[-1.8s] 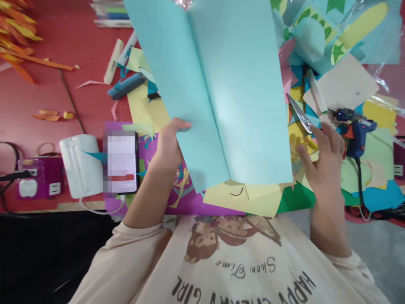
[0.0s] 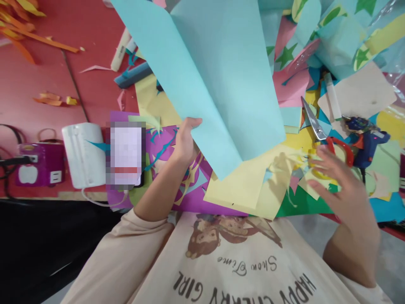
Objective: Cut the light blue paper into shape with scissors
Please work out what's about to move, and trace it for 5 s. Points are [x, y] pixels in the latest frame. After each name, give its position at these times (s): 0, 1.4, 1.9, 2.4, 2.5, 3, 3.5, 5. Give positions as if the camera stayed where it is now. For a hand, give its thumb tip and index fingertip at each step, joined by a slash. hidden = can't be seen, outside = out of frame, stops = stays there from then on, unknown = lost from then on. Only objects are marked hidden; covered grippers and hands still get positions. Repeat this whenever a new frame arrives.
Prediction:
light blue paper sheet: [209, 80] [175, 68] [168, 65] [163, 65] [164, 64] [181, 74] [187, 74] [181, 75]
scissors with red and yellow handles: [323, 140] hidden hidden [305, 178] [302, 179] [290, 176] [286, 176] [283, 180]
left hand: [197, 120]/[197, 118] [173, 117]/[172, 108] [173, 117]/[177, 110] [171, 116]/[171, 99] [171, 115]/[170, 101] [176, 118]/[174, 102] [175, 118]/[175, 102] [173, 117]/[171, 103]

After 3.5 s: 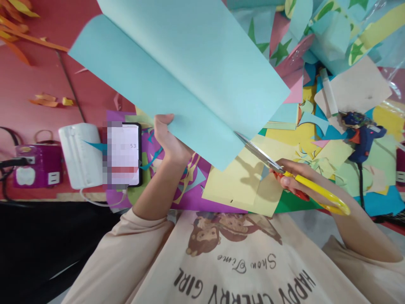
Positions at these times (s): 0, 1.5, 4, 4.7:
light blue paper sheet: [184, 72] [177, 73] [210, 89] [204, 81]
scissors with red and yellow handles: [283, 171] [280, 175] hidden [270, 169]
left hand: [172, 116]/[172, 100] [170, 115]/[168, 101] [199, 132]/[202, 121] [199, 130]/[201, 123]

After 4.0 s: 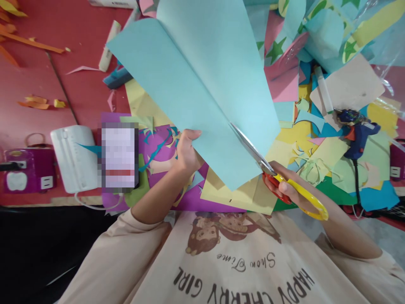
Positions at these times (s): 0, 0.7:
light blue paper sheet: [206, 89] [199, 81]

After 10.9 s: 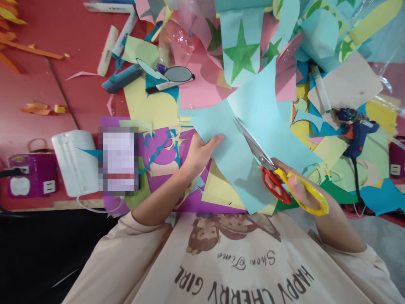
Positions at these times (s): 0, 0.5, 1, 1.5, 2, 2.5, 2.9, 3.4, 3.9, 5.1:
scissors with red and yellow handles: hidden [268, 163] [266, 164] [265, 164] [265, 164] [261, 158] [260, 157] [259, 156] hidden [260, 154]
left hand: [222, 135]/[222, 131] [222, 136]/[222, 138] [221, 135]/[221, 135] [221, 133]/[221, 133] [220, 133]/[219, 134] [221, 136]/[220, 136] [222, 137]/[222, 136] [222, 137]/[221, 135] [225, 139]/[224, 137] [227, 140]/[225, 140]

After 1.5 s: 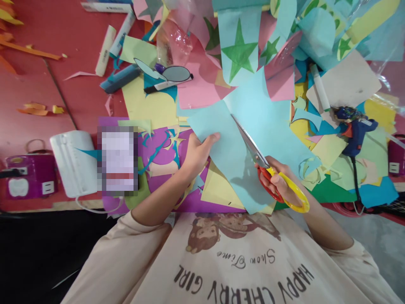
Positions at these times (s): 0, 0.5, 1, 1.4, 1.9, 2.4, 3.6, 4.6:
light blue paper sheet: [237, 144] [237, 143] [236, 145] [236, 145] [235, 145] [238, 148] [238, 148] [221, 144]
scissors with red and yellow handles: [263, 163] [264, 163] [260, 157] [258, 156] [257, 155] hidden [259, 153] [294, 139]
left hand: [219, 133]/[220, 132] [218, 133]/[217, 133] [220, 136]/[219, 135] [221, 137]/[221, 136] [221, 137]/[220, 135] [224, 138]/[222, 136] [225, 140]/[224, 139] [204, 118]/[201, 117]
right hand: [269, 174]/[257, 170] [285, 178]/[254, 169] [273, 168]/[252, 166] [270, 166]/[251, 165] [267, 166]/[251, 166] unknown

